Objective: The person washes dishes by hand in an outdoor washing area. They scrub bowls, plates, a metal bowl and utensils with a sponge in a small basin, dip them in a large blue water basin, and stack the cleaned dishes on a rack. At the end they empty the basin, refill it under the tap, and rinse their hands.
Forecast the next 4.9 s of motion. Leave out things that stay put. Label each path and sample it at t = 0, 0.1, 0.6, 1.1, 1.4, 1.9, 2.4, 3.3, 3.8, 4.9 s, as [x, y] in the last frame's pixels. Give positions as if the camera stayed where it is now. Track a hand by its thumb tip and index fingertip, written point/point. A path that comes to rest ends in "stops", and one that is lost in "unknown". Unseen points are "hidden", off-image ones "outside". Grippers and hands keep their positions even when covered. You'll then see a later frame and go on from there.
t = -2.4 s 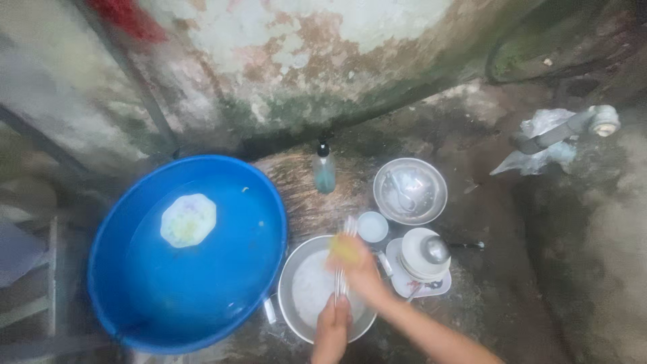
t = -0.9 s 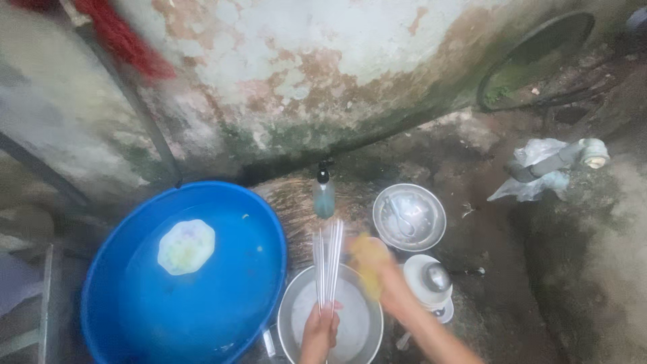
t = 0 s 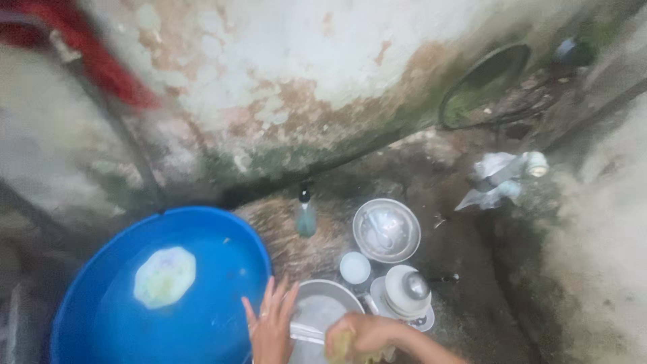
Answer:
yellow dish sponge: [342, 346] [346, 332] [323, 263] [322, 176] [263, 260] [321, 189] [326, 185] [294, 247] [393, 245] [316, 308]
bundle of metal chopsticks: [311, 334] [312, 326] [296, 259] [283, 242] [281, 232] [301, 240] [302, 231] [298, 226] [382, 228] [403, 234]
white floral plate: [165, 277] [165, 277] [165, 277] [165, 277] [165, 277] [165, 277] [165, 277] [165, 277] [165, 277] [201, 277]
left hand: [286, 325]/[295, 285] [288, 327]/[297, 298] [295, 277]/[305, 279] [255, 265]/[270, 261] [271, 239]/[279, 240] [293, 231]/[298, 236] [301, 225]/[306, 234] [310, 262]/[294, 240] [270, 271]/[267, 258] [184, 280]/[180, 276]
right hand: [349, 358]/[330, 352] [361, 346]/[339, 342] [327, 249]/[322, 241] [317, 164]/[319, 160] [250, 249]/[251, 240] [312, 181]/[313, 178] [323, 172]/[325, 171] [289, 244]/[282, 233] [364, 232]/[363, 234] [316, 317]/[303, 305]

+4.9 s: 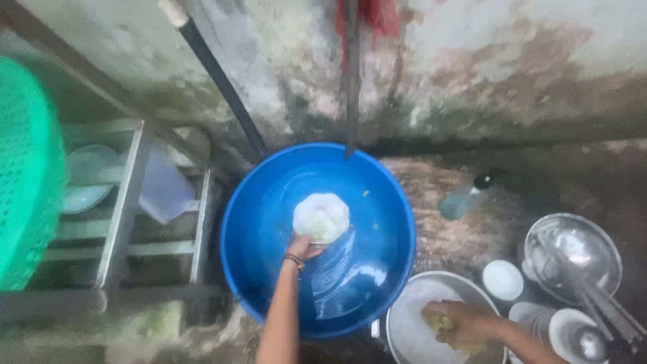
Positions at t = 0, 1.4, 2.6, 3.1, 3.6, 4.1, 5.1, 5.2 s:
yellow dish sponge: [445, 326] [455, 266] [416, 255] [441, 260] [430, 305] [446, 271] [505, 249] [459, 272]
white floral plate: [321, 217] [399, 241] [430, 264] [414, 260] [419, 265] [413, 267] [424, 268] [417, 261]
left hand: [321, 231]/[316, 223] [377, 245]/[381, 239] [401, 264]/[402, 254] [398, 266]/[391, 251] [395, 265]/[393, 252] [392, 258]/[395, 248] [391, 251]/[407, 248] [385, 248]/[401, 243]
right hand: [445, 337]/[429, 312] [468, 275]/[458, 246] [430, 285]/[420, 268] [442, 280]/[444, 262] [433, 310]/[427, 287] [446, 276]/[440, 265] [489, 257]/[489, 238] [449, 273]/[453, 250]

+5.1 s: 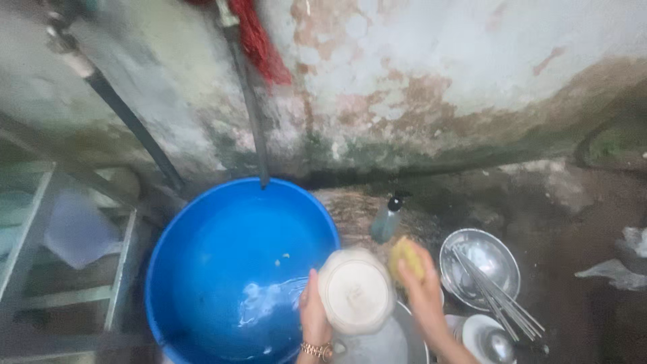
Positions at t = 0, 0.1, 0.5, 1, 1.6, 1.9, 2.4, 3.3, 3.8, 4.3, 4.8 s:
yellow dish sponge: [406, 260] [366, 284] [352, 275] [351, 284] [368, 273] hidden hidden [383, 279] [384, 247] [340, 299] [420, 280]
white floral plate: [355, 291] [348, 285] [337, 283] [331, 280] [335, 279] [357, 282] [346, 289] [348, 296] [370, 295] [348, 269] [375, 272]
left hand: [313, 274]/[330, 270] [307, 271]/[324, 266] [299, 274]/[315, 265] [290, 272]/[310, 260] [290, 278]/[313, 263] [314, 272]/[328, 264] [303, 276]/[317, 270] [305, 283]/[328, 276] [344, 294]/[347, 281] [336, 275]/[347, 269] [354, 287]/[351, 277]
right hand: [394, 268]/[395, 252] [358, 286]/[360, 265] [347, 285]/[345, 271] [349, 284]/[349, 265] [368, 288]/[367, 266] [323, 292]/[316, 281] [336, 295]/[329, 276] [384, 267]/[373, 266] [380, 241]/[375, 237] [345, 297]/[345, 285] [403, 279]/[397, 261]

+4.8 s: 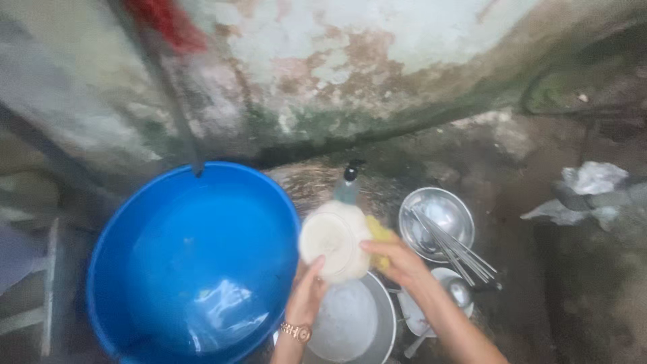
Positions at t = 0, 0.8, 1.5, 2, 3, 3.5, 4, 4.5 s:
yellow dish sponge: [379, 243] [376, 282] [340, 293] stops
white floral plate: [336, 242] [411, 210] stops
large blue plastic basin: [194, 266] [194, 266] [199, 255] [194, 258] [176, 263] [173, 260] [207, 232] [204, 209]
left hand: [318, 259]/[315, 249] [299, 270]/[299, 260] [173, 345]/[131, 347] [177, 353]/[151, 348] [176, 343]/[166, 341] [115, 348]/[130, 342] [93, 232]/[68, 212] [96, 124]/[100, 131]
right hand: [363, 244]/[357, 227] [377, 293]/[364, 265] [306, 234]/[310, 237] [284, 213]/[294, 209] [200, 228]/[208, 217] [220, 200]/[205, 157] [301, 167]/[307, 166] [307, 166]/[319, 182]

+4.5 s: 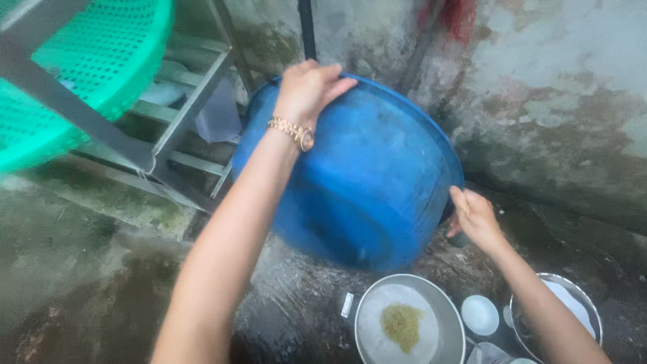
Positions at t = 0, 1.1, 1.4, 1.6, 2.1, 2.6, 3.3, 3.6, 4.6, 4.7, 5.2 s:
yellow dish sponge: [402, 326] [402, 326] [441, 360] [388, 305] [337, 222] hidden hidden hidden [315, 239] [346, 232] hidden
large blue plastic basin: [349, 172] [318, 216] [316, 219] [325, 233] [334, 233] stops
aluminium pot with handles: [409, 326] [407, 333] [467, 346] [390, 300] [337, 222] [322, 214] [331, 194] stops
left hand: [337, 68]/[333, 74] [249, 256]/[244, 228] [246, 263]/[223, 220] [264, 285]/[255, 242] [304, 184]/[303, 183] [333, 201]/[325, 195] [345, 188]/[347, 171] [355, 194]/[358, 177] [340, 197]/[342, 182] [344, 197]/[346, 184] [339, 196]/[335, 180]
right hand: [450, 190]/[450, 210] [435, 302]/[433, 296] [480, 305]/[473, 301] [442, 281]/[437, 282] [375, 219]/[376, 216] [340, 228]/[340, 217] [317, 207]/[309, 205] [363, 207]/[362, 203] [308, 235]/[304, 221] [347, 226]/[350, 219] [350, 200]/[339, 191]

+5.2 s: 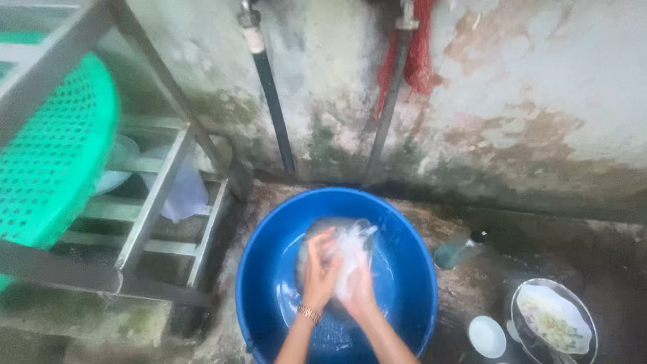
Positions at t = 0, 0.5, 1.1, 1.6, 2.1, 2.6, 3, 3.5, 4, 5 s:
yellow dish sponge: hidden hidden [347, 277] [344, 259] [338, 292] [339, 294] [311, 238] [363, 258] [444, 289] [517, 316]
aluminium pot with handles: [337, 261] [329, 279] [313, 280] [313, 283] [317, 285] [318, 283] [316, 279] [323, 267] [354, 276] [601, 336]
left hand: [337, 253]/[329, 235] [279, 274]/[291, 269] [265, 269]/[281, 287] [264, 271]/[275, 288] [264, 270]/[279, 284] [266, 271]/[281, 286] [284, 271]/[288, 269] [281, 285]/[281, 272] [337, 307]/[350, 299] [315, 285]/[310, 274]
right hand: [347, 252]/[332, 243] [386, 245]/[367, 245] [348, 287]/[345, 275] [344, 266]/[339, 256] [347, 295]/[344, 274] [345, 302]/[342, 283] [321, 233]/[319, 229] [386, 267]/[369, 262] [423, 299]/[412, 267] [517, 334]/[524, 315]

